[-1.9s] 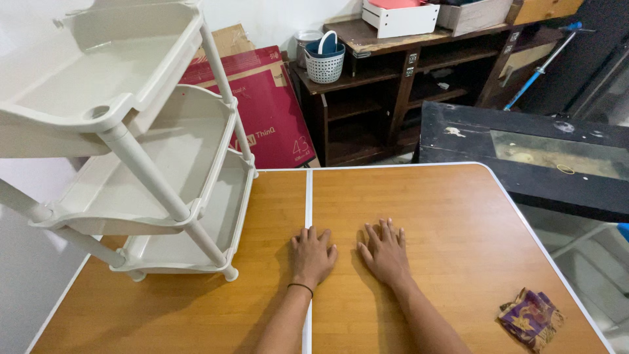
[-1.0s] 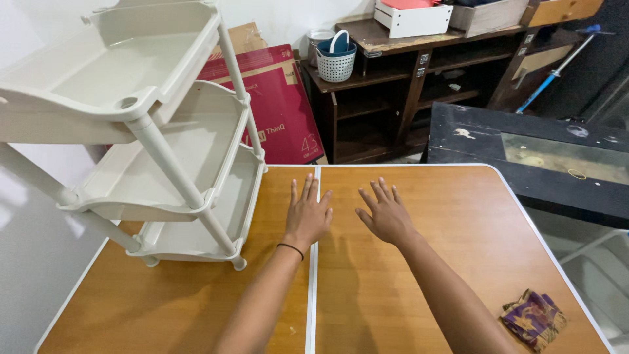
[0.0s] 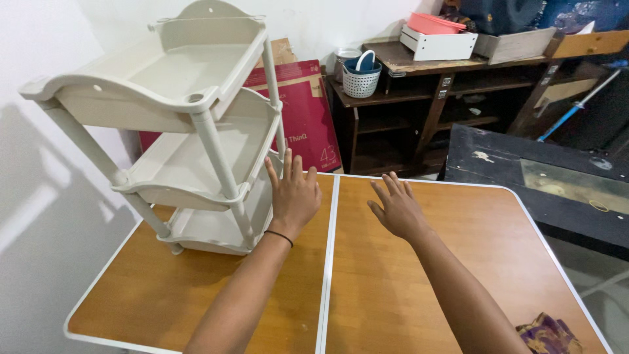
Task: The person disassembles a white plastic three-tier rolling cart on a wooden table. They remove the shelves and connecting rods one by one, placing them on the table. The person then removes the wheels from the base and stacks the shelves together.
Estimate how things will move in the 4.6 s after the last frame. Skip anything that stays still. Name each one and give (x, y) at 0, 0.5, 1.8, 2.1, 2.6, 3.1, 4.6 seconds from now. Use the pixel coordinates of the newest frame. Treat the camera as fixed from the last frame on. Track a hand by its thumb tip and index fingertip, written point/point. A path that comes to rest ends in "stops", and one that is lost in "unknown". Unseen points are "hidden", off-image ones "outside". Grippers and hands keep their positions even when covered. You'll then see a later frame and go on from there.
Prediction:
white plastic tiered cart: (204, 152) (204, 152) (202, 163) (227, 160) (286, 164) (335, 172) (332, 188)
white plastic shelf tray: (167, 74) (167, 74) (184, 72) (221, 64) (370, 103) (442, 152) (427, 201)
white plastic connecting rod: hidden hidden hidden hidden (284, 36) (382, 67) (403, 122)
left hand: (315, 184)/(310, 173) (281, 125)/(277, 104) (19, 94)/(95, 112) (70, 60)/(127, 89) (306, 64)/(308, 93) (345, 120)/(333, 108) (436, 242)/(434, 225)
right hand: (370, 203)/(375, 182) (302, 155)/(305, 126) (222, 91)/(234, 108) (288, 86)/(275, 91) (315, 87)/(346, 64) (451, 136)/(463, 133) (446, 253)/(441, 231)

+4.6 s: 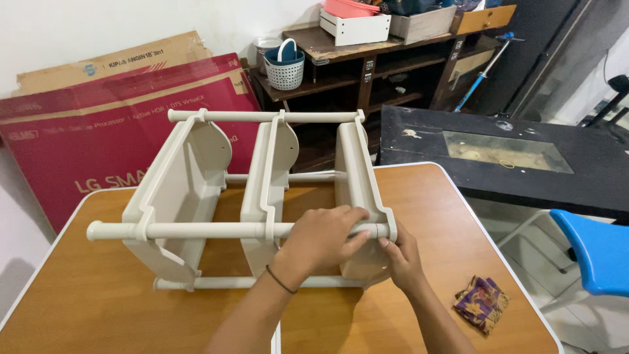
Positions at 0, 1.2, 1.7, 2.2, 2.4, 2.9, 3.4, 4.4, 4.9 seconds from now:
white plastic tiered cart: (267, 192) (248, 196) (245, 199) (247, 198) (245, 201) (243, 200) (242, 201) (242, 200) (237, 203)
white plastic shelf tray: (359, 192) (339, 190) stops
white plastic connecting rod: (320, 117) (300, 116) (296, 117) (300, 119) (292, 121) (295, 119) (292, 120) stops
left hand: (368, 236)/(365, 219) (354, 241)/(351, 219) (357, 240)/(345, 220) (351, 244)/(347, 220) (352, 242)/(341, 228) (352, 246)/(343, 220) (351, 239)/(337, 227) (347, 241)/(335, 222) (343, 239)/(312, 238)
right hand: (382, 240)/(375, 219) (352, 239)/(350, 236) (352, 243)/(348, 239) stops

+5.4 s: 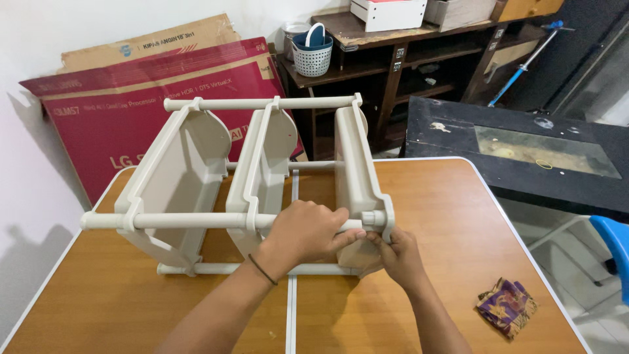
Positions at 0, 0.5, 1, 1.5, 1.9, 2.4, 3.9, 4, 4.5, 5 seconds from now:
white plastic tiered cart: (258, 183) (256, 181) (258, 175) (252, 176) (242, 164) (228, 166) (226, 178) (225, 174) (222, 168) (218, 171)
white plastic shelf tray: (359, 181) (351, 179) (354, 174) (357, 173) (366, 161) (356, 154) (346, 160) (346, 159) (351, 158) (345, 160)
white plastic connecting rod: (317, 101) (314, 101) (315, 96) (312, 92) (306, 111) hidden hidden hidden hidden hidden
left hand: (362, 235)/(328, 231) (360, 234)/(331, 224) (336, 270)/(333, 263) (340, 258)/(328, 241) (354, 248)/(337, 228) (349, 201)/(314, 196) (354, 181)/(337, 165) (358, 181)/(341, 162) (348, 184)/(327, 163) (342, 188)/(331, 151)
right hand: (370, 229)/(368, 227) (359, 228)/(358, 223) (356, 253)/(357, 258) (358, 225)/(360, 229) (382, 193)/(364, 196) (385, 199)/(354, 196) (340, 196)/(347, 203) (342, 196)/(347, 202) (347, 187)/(347, 190) (337, 191)/(341, 186)

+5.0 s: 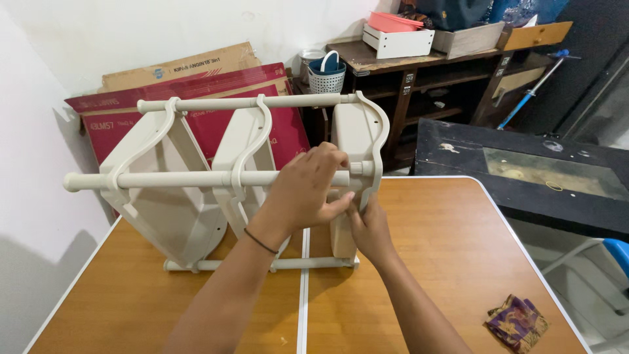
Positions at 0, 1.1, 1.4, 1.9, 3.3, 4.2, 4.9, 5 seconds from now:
white plastic tiered cart: (244, 179) (248, 176) (256, 162) (264, 180) (261, 189) stops
white plastic shelf tray: (355, 173) (346, 169) (351, 159) (354, 176) (353, 184) stops
white plastic connecting rod: hidden (304, 200) (308, 216) (317, 260) (322, 268) (323, 264) (317, 265) (316, 265)
left hand: (351, 195)/(342, 162) (320, 271)/(317, 253) (334, 254)/(318, 243) (347, 230)/(315, 228) (362, 225)/(346, 215) (359, 229)/(347, 199) (332, 280)/(326, 263) (333, 281)/(327, 263)
right hand: (347, 202)/(351, 198) (334, 243)/(342, 243) (344, 216)/(346, 214) (381, 200)/(365, 218) (392, 206)/(373, 233) (381, 209)/(369, 232) (355, 264)/(356, 253) (355, 261)/(355, 256)

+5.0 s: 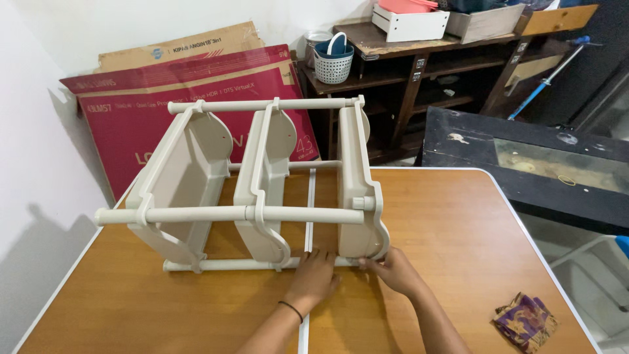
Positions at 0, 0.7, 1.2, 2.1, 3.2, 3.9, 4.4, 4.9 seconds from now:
white plastic tiered cart: (263, 181) (253, 178) (254, 161) (251, 170) (250, 165) (235, 157) (225, 164) (225, 164)
white plastic shelf tray: (359, 177) (359, 177) (367, 158) (369, 171) (369, 167) (381, 166) (391, 177) (439, 206)
white plastic connecting rod: (320, 262) (310, 244) (312, 227) (312, 172) (318, 162) (293, 158) (282, 160) (282, 160)
left hand: (337, 278)/(332, 260) (353, 254)/(330, 237) (365, 238)/(336, 224) (378, 176)/(375, 156) (385, 173)/(366, 150) (361, 174)/(328, 159) (391, 219)/(390, 208) (391, 265)/(399, 234)
right hand: (361, 259)/(362, 254) (366, 223)/(360, 223) (384, 210)/(364, 220) (402, 152)/(374, 160) (413, 153)/(381, 155) (410, 159)/(396, 163) (430, 203)/(428, 193) (486, 278)/(474, 265)

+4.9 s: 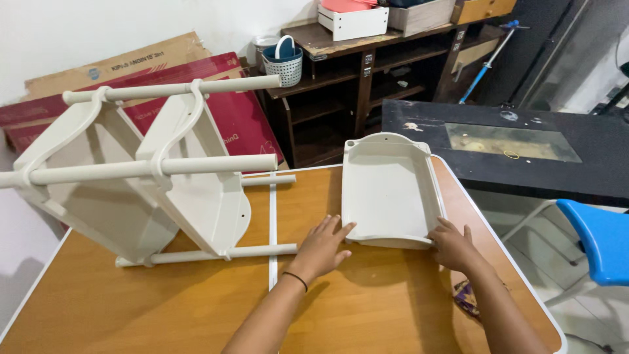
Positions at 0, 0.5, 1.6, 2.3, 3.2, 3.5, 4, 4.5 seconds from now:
white plastic tiered cart: (172, 177) (172, 177) (172, 177) (172, 179) (186, 182) (189, 180) (181, 182) (189, 179)
white plastic shelf tray: (389, 192) (423, 197) (409, 192) stops
white plastic connecting rod: (221, 164) (221, 164) (221, 164) (260, 152) (283, 160) (284, 160) (299, 168) (342, 180)
left hand: (349, 253)/(354, 223) (389, 260)/(394, 239) (318, 204)/(319, 201) (195, 148)/(193, 135) (229, 146)/(224, 135) (223, 147)/(221, 137) (222, 139)/(214, 128) (332, 196)/(335, 185)
right hand: (441, 253)/(430, 243) (480, 258)/(468, 247) (392, 210)/(375, 196) (296, 143)/(290, 144) (279, 176)/(306, 162) (287, 168)/(306, 157) (310, 184)/(312, 162) (356, 208)/(357, 188)

